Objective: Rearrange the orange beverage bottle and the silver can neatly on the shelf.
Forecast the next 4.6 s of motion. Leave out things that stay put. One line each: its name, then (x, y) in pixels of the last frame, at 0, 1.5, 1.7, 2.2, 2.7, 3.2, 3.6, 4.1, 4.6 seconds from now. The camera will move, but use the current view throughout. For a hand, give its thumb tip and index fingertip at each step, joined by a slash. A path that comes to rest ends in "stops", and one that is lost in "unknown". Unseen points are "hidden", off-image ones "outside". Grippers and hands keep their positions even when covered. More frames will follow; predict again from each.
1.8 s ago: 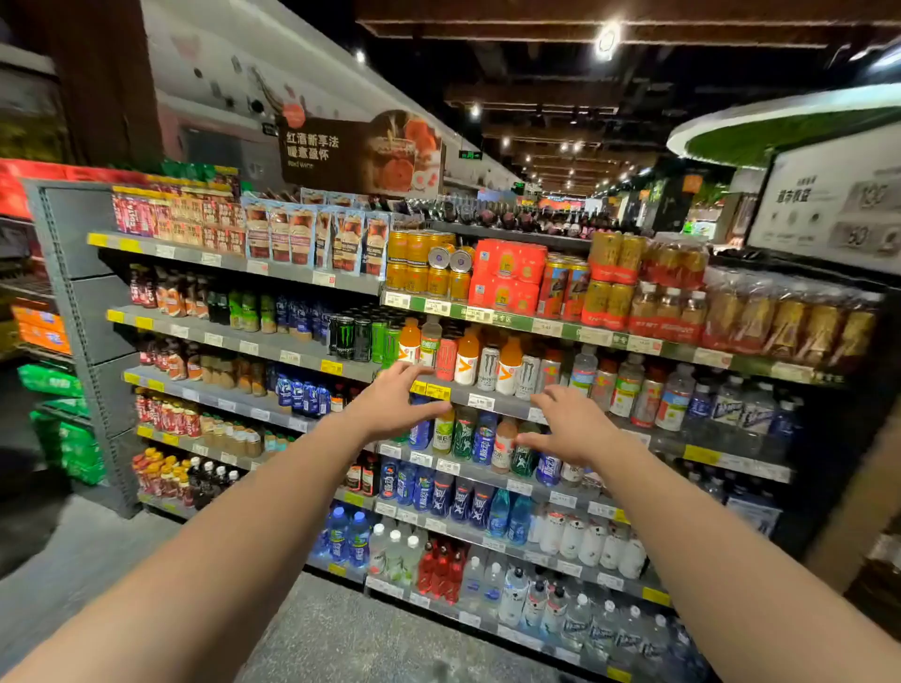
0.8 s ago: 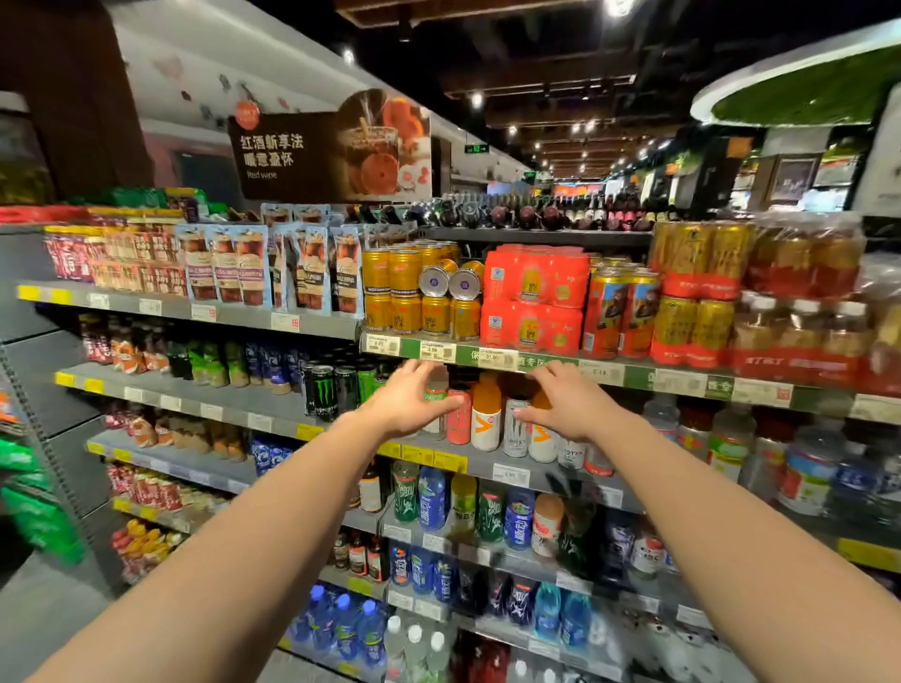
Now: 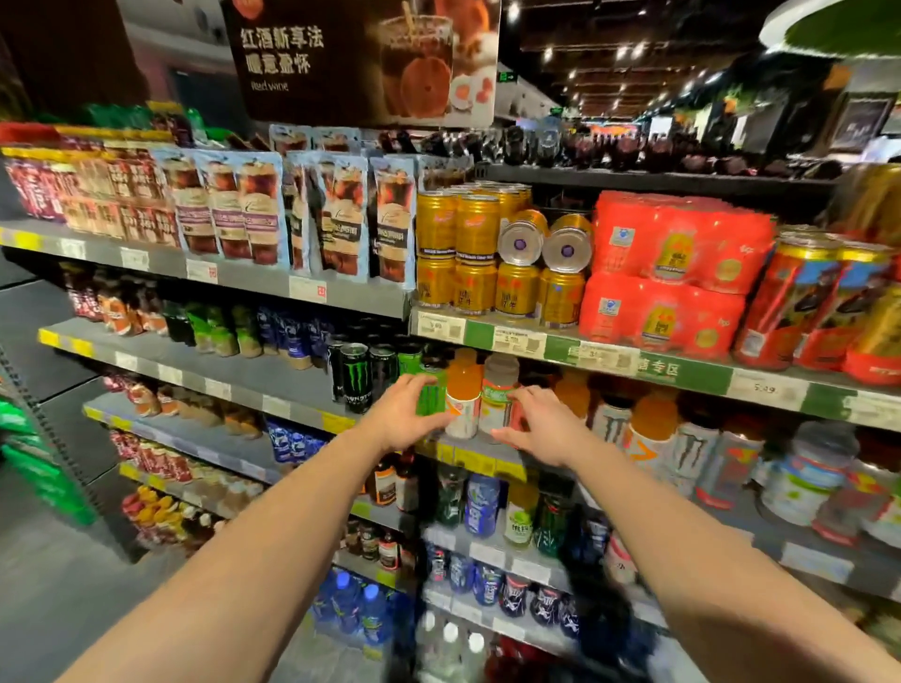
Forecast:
orange beverage bottle: (462, 394) (462, 389) (466, 392) (446, 407) (465, 419) (531, 436) (578, 432) (601, 427) (605, 427)
silver Monster can: (610, 421) (610, 421) (610, 421) (600, 430) (600, 431) (604, 441) (653, 455) (702, 475) (681, 480)
left hand: (455, 414)/(436, 380) (482, 382)/(453, 378) (483, 399)/(456, 375) (462, 408)/(441, 390) (475, 416)/(455, 402) (549, 424)/(522, 408) (606, 424)/(573, 401) (636, 418)/(593, 405) (636, 416)/(604, 415)
right hand: (490, 432)/(511, 392) (495, 407)/(506, 400) (506, 416)/(518, 414) (579, 423)/(617, 407) (595, 425)/(611, 417) (587, 428)/(617, 411) (643, 441)/(672, 426) (700, 469)/(735, 444) (685, 479)/(712, 450)

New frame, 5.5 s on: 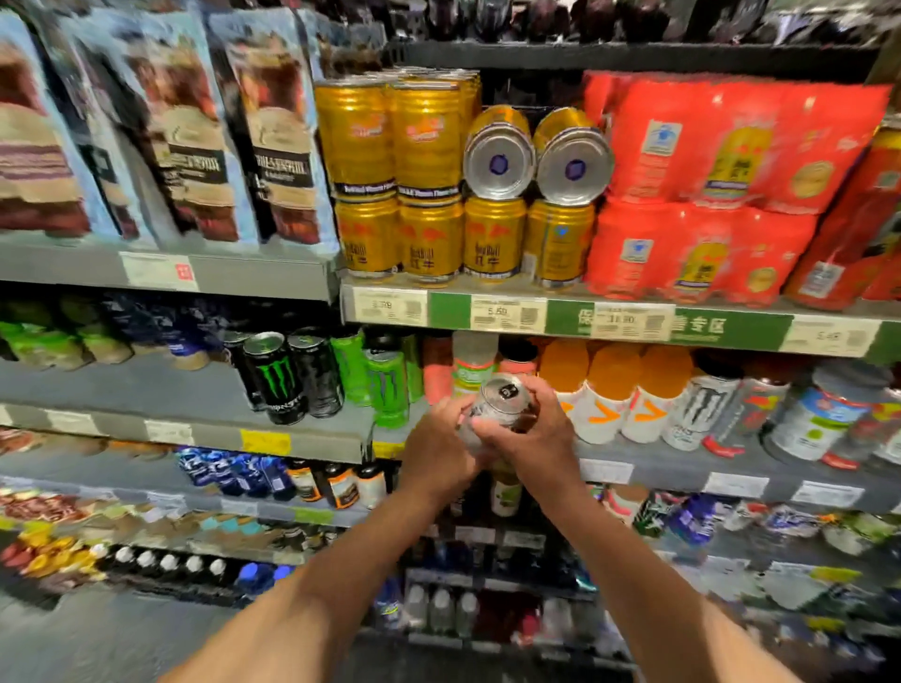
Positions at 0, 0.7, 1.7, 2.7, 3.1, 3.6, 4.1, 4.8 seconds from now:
silver Monster can: (494, 411) (421, 385) (429, 383) (428, 384) (428, 383) (425, 380) (419, 390) (419, 390)
clear bottle with green label: (473, 363) (473, 363) (473, 363) (463, 381) (461, 390) (482, 398) (649, 442) (855, 482)
left hand: (497, 435)/(482, 410) (451, 396)/(414, 368) (455, 394)/(414, 374) (436, 403)/(403, 368) (435, 406)/(402, 370) (442, 404)/(419, 402) (583, 430)/(579, 413) (732, 413)/(710, 388)
right hand: (472, 425)/(500, 378) (492, 389)/(500, 380) (510, 375)/(513, 372) (444, 371)/(482, 367) (439, 392)/(479, 355) (452, 406)/(497, 370) (618, 448)/(653, 432) (839, 498)/(875, 462)

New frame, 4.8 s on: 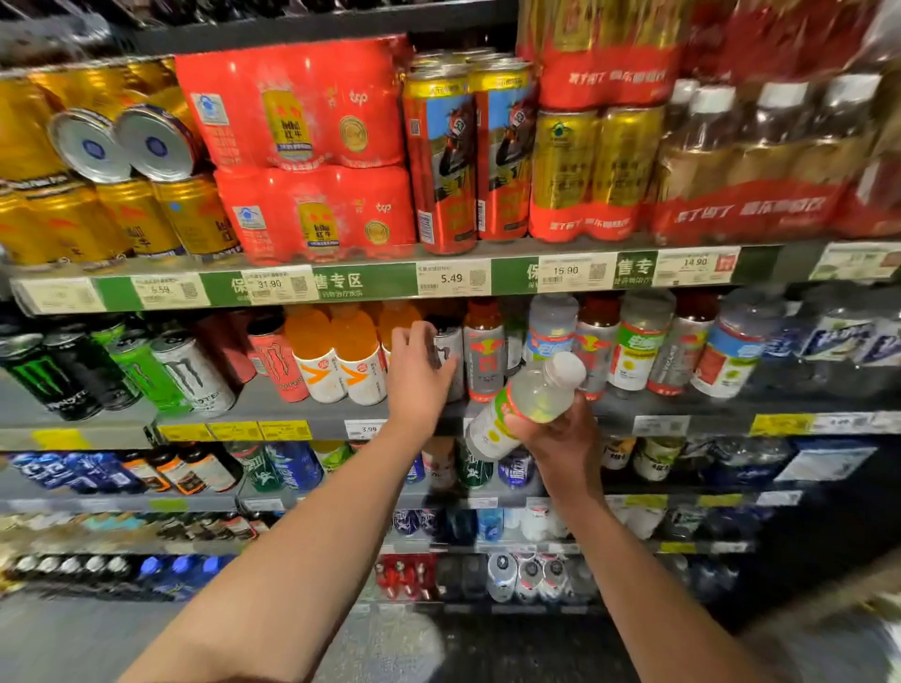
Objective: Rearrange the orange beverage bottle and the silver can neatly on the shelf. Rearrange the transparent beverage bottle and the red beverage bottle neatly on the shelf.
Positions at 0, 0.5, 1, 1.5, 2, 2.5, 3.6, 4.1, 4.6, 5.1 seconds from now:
clear bottle with green label: (524, 406) (509, 385) (441, 352) stops
silver Monster can: (446, 358) (416, 365) (334, 382) (280, 375) (233, 366) (240, 358) (237, 372) stops
red-capped beverage bottle: (484, 351) (484, 351) (484, 351) (484, 351) (484, 351) (484, 351) (484, 351) (485, 346) (485, 353) (566, 371)
left hand: (457, 357)/(434, 336) (439, 363)/(386, 343) (344, 369)/(300, 355) (275, 363)/(236, 352) (234, 353)/(191, 346) (244, 350)/(203, 338) (410, 379)/(381, 360) (462, 366)/(421, 341) (453, 373)/(420, 344) (483, 382)/(459, 368)
right hand: (505, 421)/(540, 385) (493, 403)/(524, 379) (423, 360)/(449, 329) (415, 346)/(458, 328) (362, 369)/(396, 351) (291, 397)/(292, 389) (455, 365)/(494, 361) (465, 380)/(495, 350) (466, 379)/(494, 362) (522, 390)/(565, 375)

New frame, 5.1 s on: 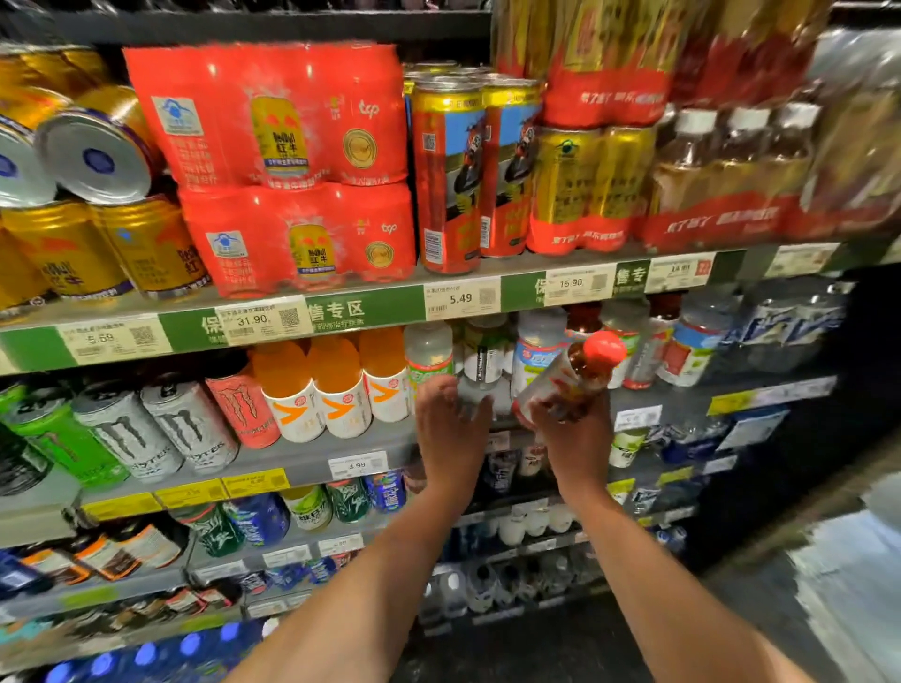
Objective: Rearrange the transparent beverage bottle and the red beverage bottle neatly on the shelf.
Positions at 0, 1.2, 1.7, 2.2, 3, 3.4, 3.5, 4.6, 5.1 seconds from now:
red-capped beverage bottle: (569, 380) (726, 376) (722, 384) (723, 378) (610, 353) (602, 348) (603, 348) (613, 344) (613, 344)
clear bottle with green label: (621, 335) (621, 335) (613, 336) (627, 355) (497, 373) (490, 358) (486, 359) (478, 364) (478, 364)
red-capped beverage bottle: (581, 323) (581, 323) (581, 323) (581, 323) (581, 323) (581, 323) (581, 323) (581, 323) (573, 349)
left hand: (486, 401)/(463, 389) (653, 355)/(605, 333) (637, 352)/(595, 338) (653, 378)/(613, 348) (536, 394)/(475, 375) (523, 374)/(475, 351) (519, 380)/(471, 359) (560, 374)/(520, 367) (550, 380)/(522, 373)
right hand: (532, 404)/(565, 384) (695, 400)/(720, 367) (691, 412)/(714, 383) (692, 407)/(721, 376) (597, 379)/(613, 354) (592, 374)/(609, 353) (592, 373)/(610, 355) (563, 378)/(589, 348) (546, 381)/(568, 361)

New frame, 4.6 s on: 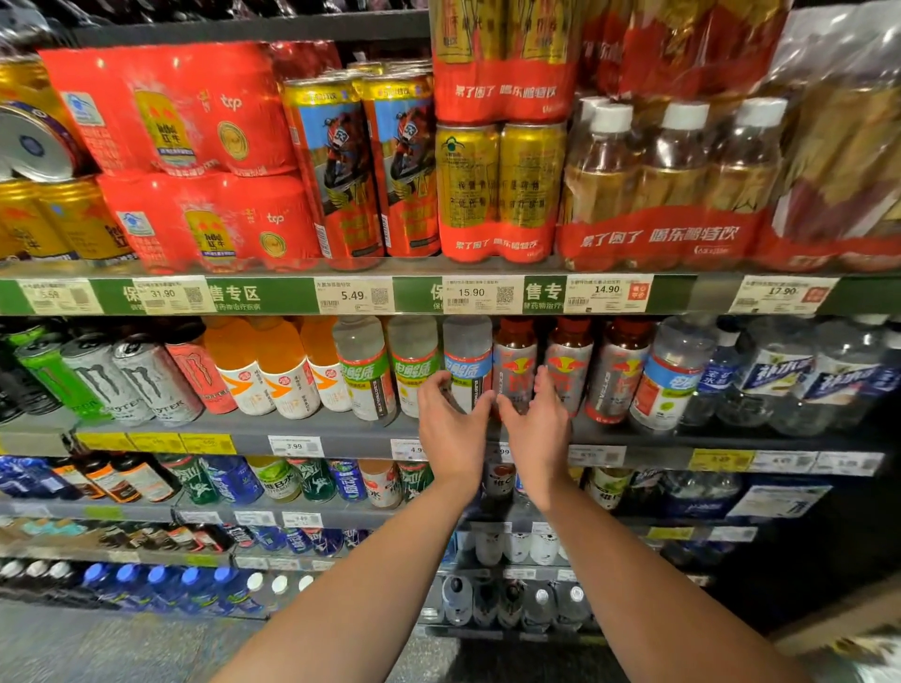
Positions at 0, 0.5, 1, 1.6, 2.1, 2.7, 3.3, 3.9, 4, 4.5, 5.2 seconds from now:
red-capped beverage bottle: (515, 362) (515, 366) (604, 395) (843, 466) (841, 462) (821, 446) (694, 384) (666, 375) (665, 375) (664, 370) (656, 368)
clear bottle with light blue label: (672, 375) (672, 375) (672, 375) (670, 365) (664, 362) (706, 381) (549, 390) (526, 366) (526, 366) (522, 363) (516, 371)
left hand: (492, 390)/(452, 376) (481, 394)/(452, 382) (536, 415)/(521, 398) (702, 401)/(647, 375) (698, 394)/(647, 375) (719, 419)/(690, 373) (599, 412)/(546, 391) (559, 387)/(510, 366) (559, 386)/(512, 362) (551, 381)/(506, 369) (666, 421)/(638, 396)
right hand: (500, 395)/(540, 368) (486, 395)/(517, 379) (557, 408)/(617, 391) (766, 473)/(838, 458) (771, 483)/(832, 456) (770, 469)/(799, 438) (657, 411)/(695, 382) (638, 401)/(673, 377) (638, 399)/(677, 376) (633, 394)/(665, 385) (727, 412)/(759, 406)

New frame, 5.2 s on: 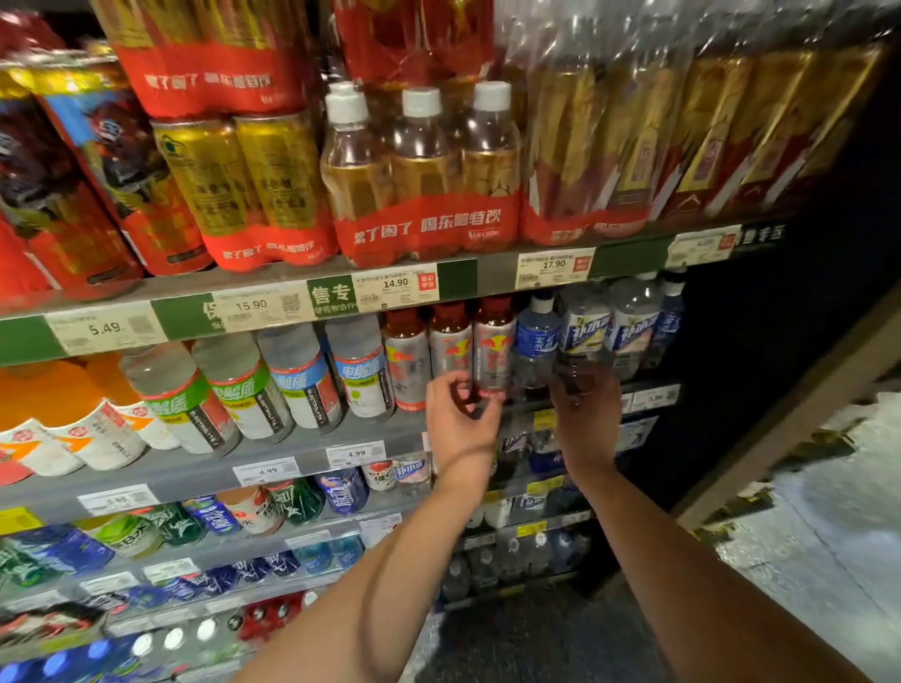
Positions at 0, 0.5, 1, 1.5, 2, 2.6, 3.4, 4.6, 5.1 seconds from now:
wide clear bottle with blue-white label: (631, 325) (635, 325) (638, 325) (660, 331) (656, 331) (659, 329) (666, 334) (549, 328) (549, 328)
Pocari Sweat bottle with dark blue label: (536, 339) (541, 340) (536, 341) (537, 338) (533, 340) (535, 354) (530, 359) (508, 372) (653, 335)
left hand: (501, 395)/(471, 377) (575, 364)/(525, 346) (568, 351)/(519, 339) (564, 355)/(525, 338) (562, 365)/(518, 343) (564, 380)/(521, 349) (577, 377)/(517, 352) (539, 407)/(491, 360) (620, 371)/(585, 331)
right hand: (553, 376)/(580, 365) (615, 347)/(649, 337) (619, 349)/(652, 331) (638, 359)/(668, 342) (632, 363)/(665, 341) (636, 363)/(667, 339) (634, 369)/(667, 347) (538, 370)/(539, 376) (627, 358)/(667, 331)

